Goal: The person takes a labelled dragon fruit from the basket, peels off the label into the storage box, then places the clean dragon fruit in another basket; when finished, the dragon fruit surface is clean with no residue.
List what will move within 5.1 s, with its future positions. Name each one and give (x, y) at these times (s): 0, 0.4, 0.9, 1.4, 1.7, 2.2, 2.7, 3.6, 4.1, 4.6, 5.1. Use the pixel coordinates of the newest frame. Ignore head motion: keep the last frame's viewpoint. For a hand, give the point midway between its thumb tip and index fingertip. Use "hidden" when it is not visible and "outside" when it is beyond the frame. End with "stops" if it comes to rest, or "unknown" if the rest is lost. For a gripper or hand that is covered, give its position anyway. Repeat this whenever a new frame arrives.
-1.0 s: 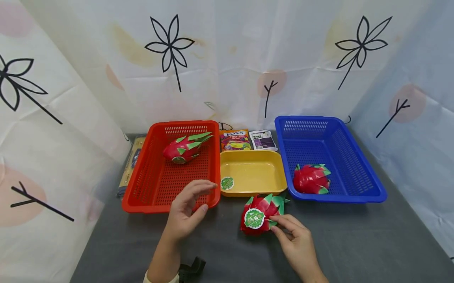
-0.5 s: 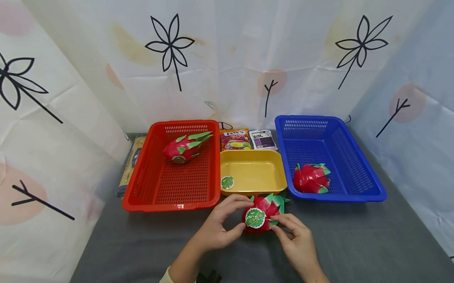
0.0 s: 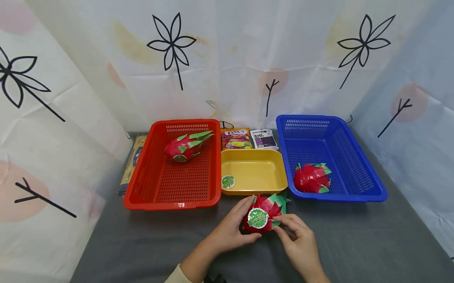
round green label: (258, 218) (259, 220) (260, 220) (264, 214) (266, 194) (256, 155) (239, 143) (232, 166) stops
left hand: (258, 217) (259, 217) (259, 218) (257, 217) (255, 218) (250, 216) stops
right hand: (272, 224) (270, 222) (269, 217) (272, 211) (277, 193) (266, 154) (245, 140) (235, 165) (236, 162) (247, 148) (288, 146)

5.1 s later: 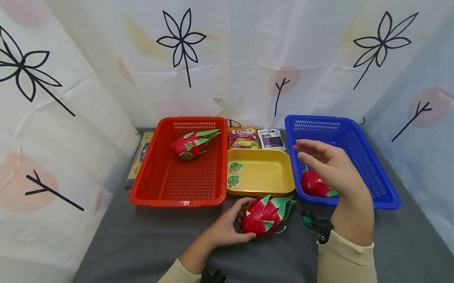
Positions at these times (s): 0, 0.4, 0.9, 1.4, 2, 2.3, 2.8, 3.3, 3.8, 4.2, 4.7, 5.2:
red dragon fruit with short green leaves: (265, 216) (265, 217) (266, 220) (272, 232) (332, 194) (344, 161) (328, 135) (320, 142) (319, 148) (320, 149) (315, 149) (315, 149)
left hand: (254, 218) (255, 217) (255, 223) (255, 227) (305, 192) (320, 163) (319, 137) (314, 140) (312, 149) (316, 146) (301, 141) (221, 152)
right hand: (297, 149) (345, 157) (376, 168) (388, 175) stops

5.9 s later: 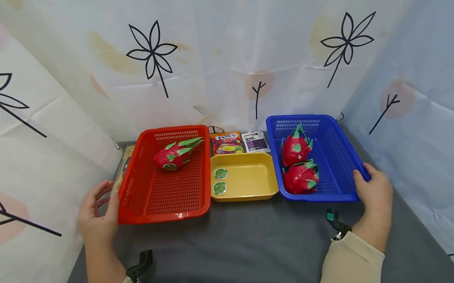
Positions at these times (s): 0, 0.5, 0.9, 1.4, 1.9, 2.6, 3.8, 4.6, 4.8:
pink dragon fruit with long green leaves: (174, 155) (174, 155) (174, 155) (174, 155) (174, 155) (172, 155) (171, 160) (166, 161) (166, 161)
round green label: (170, 167) (170, 167) (170, 167) (170, 167) (170, 167) (170, 167) (167, 172) (163, 173) (163, 174)
left hand: (108, 188) (112, 198) stops
right hand: (364, 166) (364, 166) (351, 153) (289, 145) (229, 137) (179, 145) (176, 157) (168, 147) (173, 147)

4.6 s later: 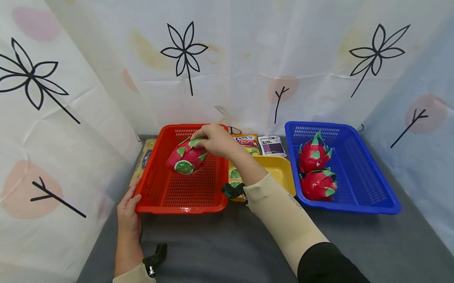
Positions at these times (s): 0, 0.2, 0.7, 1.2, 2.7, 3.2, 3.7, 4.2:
pink dragon fruit with long green leaves: (188, 156) (190, 156) (229, 168) (258, 216) (258, 231) (258, 226) stops
round green label: (184, 167) (187, 168) (224, 181) (255, 230) (253, 234) (253, 228) stops
left hand: (136, 186) (135, 186) (136, 186) (136, 186) (151, 184) (227, 207) (258, 226) (257, 226)
right hand: (191, 144) (197, 143) (248, 157) (280, 207) (271, 217) (270, 212) stops

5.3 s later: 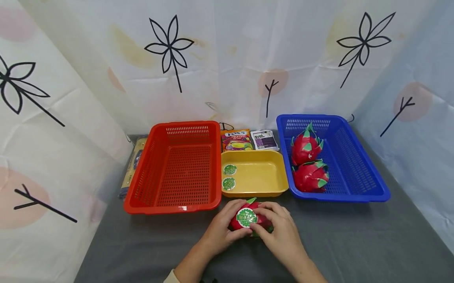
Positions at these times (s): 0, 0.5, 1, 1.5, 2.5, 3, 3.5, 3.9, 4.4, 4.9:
round green label: (246, 218) (246, 217) (246, 217) (246, 218) (249, 175) (243, 170) (244, 180) (244, 184) stops
left hand: (250, 218) (249, 219) (250, 220) (250, 220) (245, 222) (241, 221) stops
right hand: (251, 221) (252, 220) (254, 221) (253, 219) (255, 174) (248, 169) (248, 180) (249, 178) (266, 162) (325, 151)

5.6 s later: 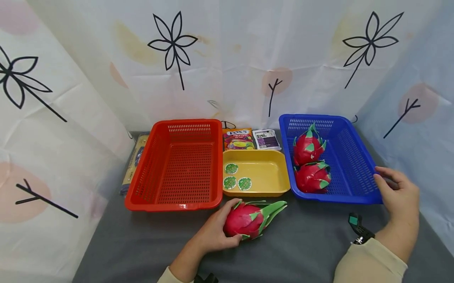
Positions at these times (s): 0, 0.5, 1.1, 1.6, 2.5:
pink dragon fruit with long green leaves: (248, 221) (250, 227) (299, 215) (382, 167) (353, 163)
left hand: (242, 220) (244, 227) (280, 211) (359, 162) (347, 154)

